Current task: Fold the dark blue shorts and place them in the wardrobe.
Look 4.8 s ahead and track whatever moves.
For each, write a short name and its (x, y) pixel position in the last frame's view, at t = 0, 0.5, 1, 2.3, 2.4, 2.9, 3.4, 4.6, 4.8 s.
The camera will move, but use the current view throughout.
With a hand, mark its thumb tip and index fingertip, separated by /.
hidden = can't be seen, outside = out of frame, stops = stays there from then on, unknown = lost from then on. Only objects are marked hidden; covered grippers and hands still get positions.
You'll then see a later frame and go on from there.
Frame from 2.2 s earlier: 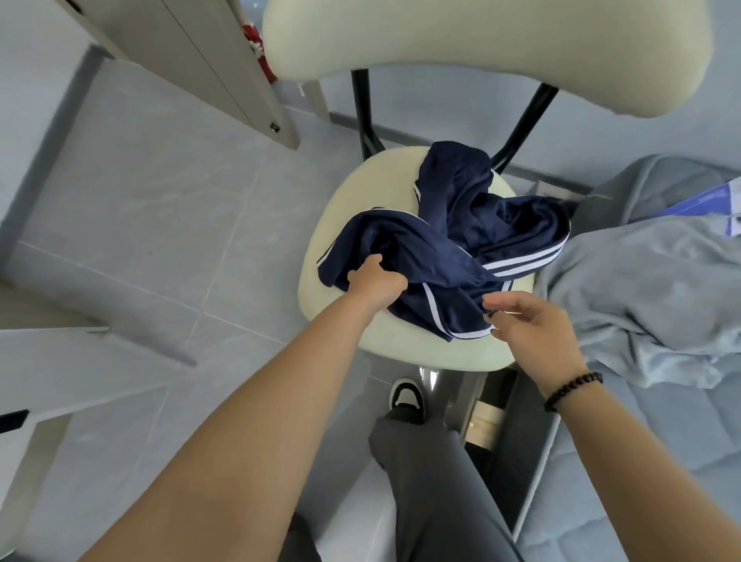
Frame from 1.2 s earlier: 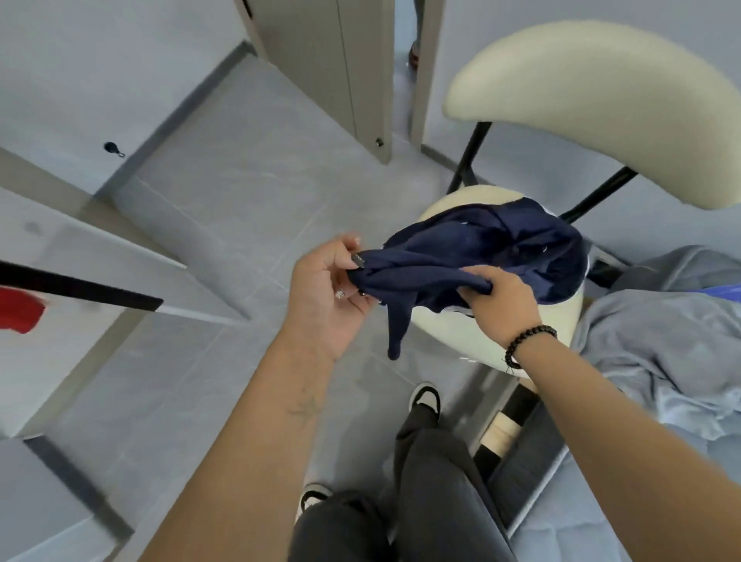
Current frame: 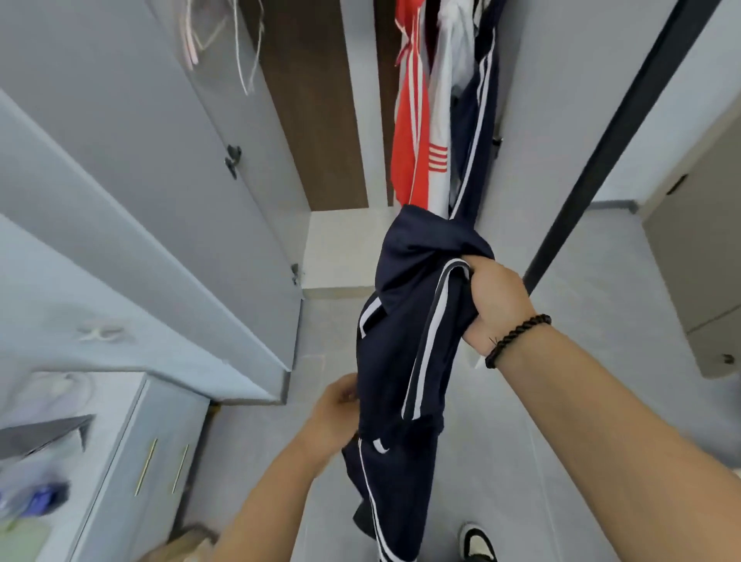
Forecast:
dark blue track pants with white stripes: (403, 359) (421, 326) (460, 320) (537, 323) (529, 333) (511, 403) (501, 388) (599, 422) (601, 429)
left hand: (376, 401)/(387, 400) (389, 389)/(387, 384) (528, 376)/(450, 350) (515, 382)/(516, 350) (493, 351)/(491, 337) (514, 261)/(488, 256) (437, 255)/(437, 237) (534, 344)/(551, 301) (527, 350)/(507, 340)
right hand: (447, 266)/(442, 264) (467, 229)/(451, 220) (523, 204)/(534, 191) (560, 197)/(540, 198) (573, 189)/(547, 195) (556, 317)/(552, 248) (497, 339)/(497, 309) (565, 312)/(542, 309) (581, 339)/(577, 299)

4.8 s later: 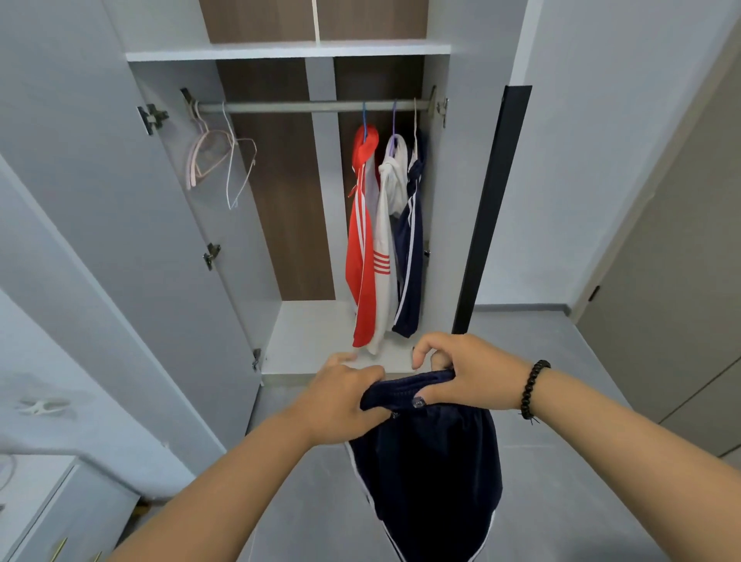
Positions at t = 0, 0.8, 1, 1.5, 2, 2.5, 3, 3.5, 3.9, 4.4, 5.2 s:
dark blue track pants with white stripes: (431, 469) (366, 441) (351, 420) (361, 433) (362, 445) (352, 444) (351, 455) (322, 457) (287, 444) (317, 431) (207, 534)
left hand: (392, 409)/(377, 401) (314, 372)/(302, 365) (271, 323)/(261, 319) (314, 370)/(313, 355) (333, 336)/(343, 311) (318, 326)/(339, 302) (347, 371)/(349, 329) (283, 359)/(285, 329) (239, 357)/(238, 333) (327, 402)/(324, 369) (179, 518)/(188, 510)
right hand: (412, 395)/(411, 367) (429, 344)/(437, 345) (426, 310)/(434, 302) (410, 340)/(411, 325) (351, 350)/(343, 318) (347, 348)/(339, 325) (328, 353)/(338, 335) (327, 364)/(333, 346) (334, 309)/(338, 324) (305, 343)/(311, 335) (184, 432)/(195, 419)

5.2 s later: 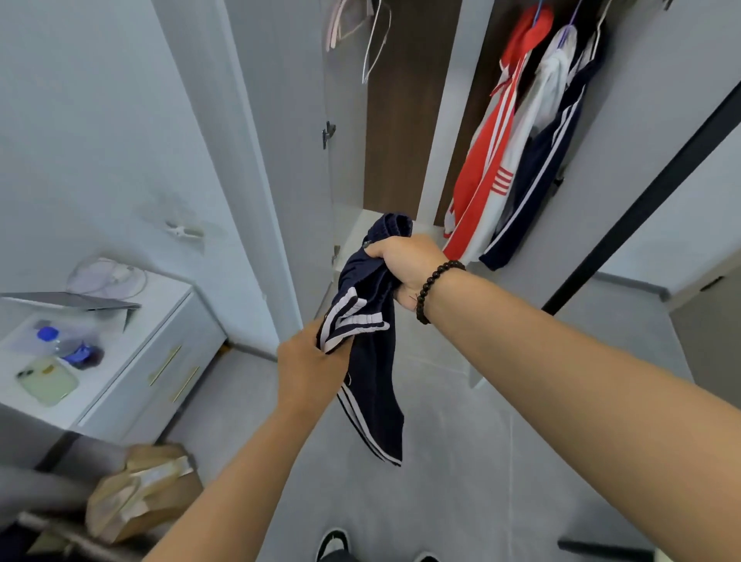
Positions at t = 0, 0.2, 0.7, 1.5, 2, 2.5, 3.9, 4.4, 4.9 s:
dark blue track pants with white stripes: (368, 348) (339, 373) (316, 561) outside outside outside outside outside outside
left hand: (344, 329)/(356, 324) (318, 333)/(331, 308) (333, 509)/outside outside outside outside (293, 551)/(295, 557) (265, 532)/(261, 542) (257, 515)/(251, 496)
right hand: (361, 257)/(366, 251) (355, 271)/(351, 264) (357, 451)/(351, 417) outside outside outside (325, 540)/(330, 527) (333, 539)/(338, 527) (355, 538)/(356, 526)

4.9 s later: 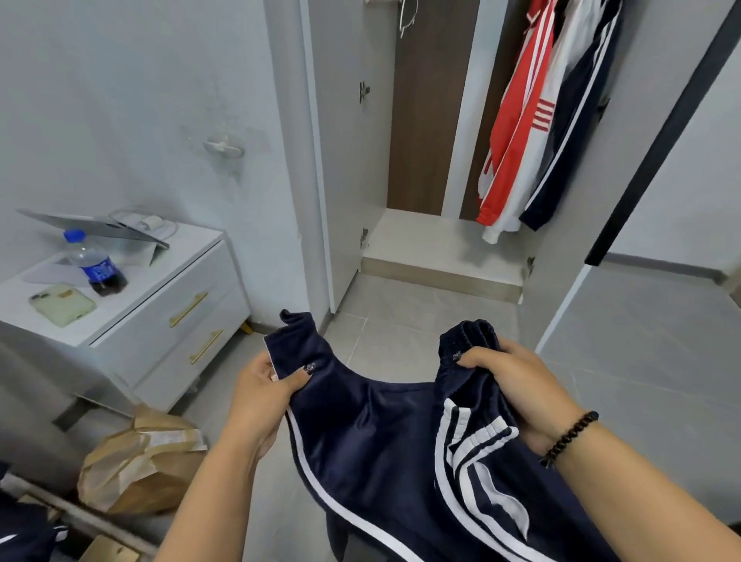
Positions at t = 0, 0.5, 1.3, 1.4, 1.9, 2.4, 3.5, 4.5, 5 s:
dark blue track pants with white stripes: (417, 458) (514, 487) (509, 517) (508, 521) (520, 493) (527, 491) (599, 332) (562, 557) (487, 516)
left hand: (315, 368)/(307, 345) (481, 451)/(516, 423) (509, 460)/(500, 426) (500, 462)/(491, 426) (516, 398)/(479, 334) (497, 417)/(503, 380) (531, 394)/(602, 331) (539, 505)/(522, 452) (428, 435)/(396, 404)
right hand: (457, 363)/(454, 357) (522, 375)/(509, 372) (510, 400)/(508, 379) (497, 409)/(503, 379) (515, 388)/(518, 359) (509, 385)/(512, 363) outside outside (543, 499)/(559, 453)

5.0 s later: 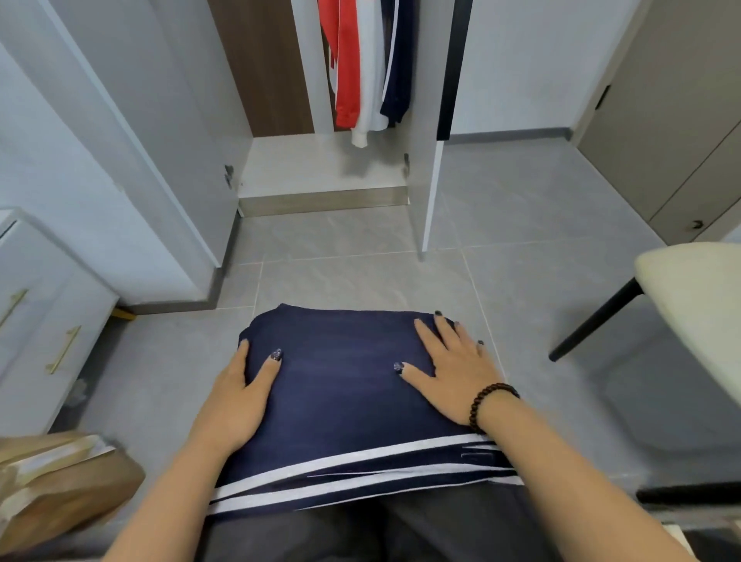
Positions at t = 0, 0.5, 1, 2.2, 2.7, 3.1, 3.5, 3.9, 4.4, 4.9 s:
dark blue track pants with white stripes: (353, 400) (356, 404) (362, 405) (363, 304) (314, 354) (358, 295) (375, 382) (407, 361) (415, 366) (416, 378)
left hand: (278, 351)/(250, 334) (227, 375)/(236, 405) (252, 370)/(261, 373) (321, 233)/(337, 247) (299, 266)/(310, 276) (265, 262)/(290, 269) (305, 350)/(316, 356) (350, 320)/(378, 333) (374, 368)/(374, 341) (368, 373)/(369, 373)

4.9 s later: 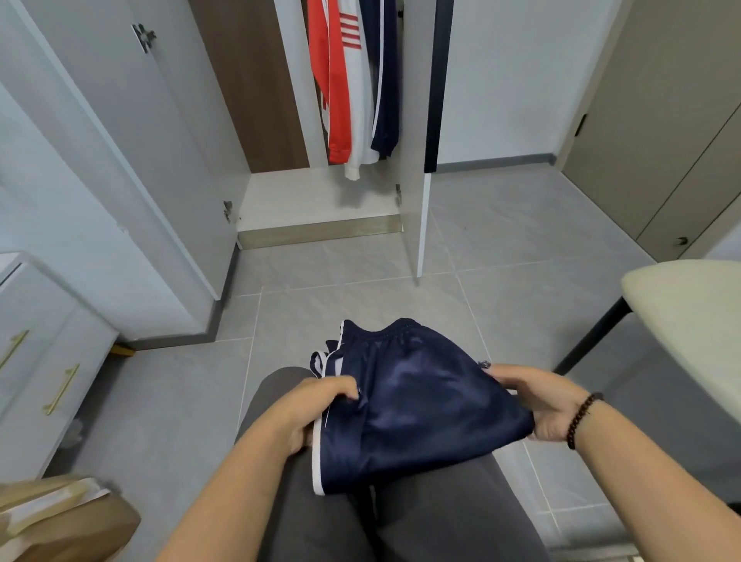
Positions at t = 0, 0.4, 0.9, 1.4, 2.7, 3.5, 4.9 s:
dark blue track pants with white stripes: (411, 406) (401, 377) (371, 255) outside outside outside outside
left hand: (363, 403)/(365, 402) (355, 372)/(359, 366) (336, 234)/(337, 235) outside outside outside outside
right hand: (479, 375)/(470, 380) (436, 351)/(435, 365) (415, 245)/(406, 269) outside outside outside outside

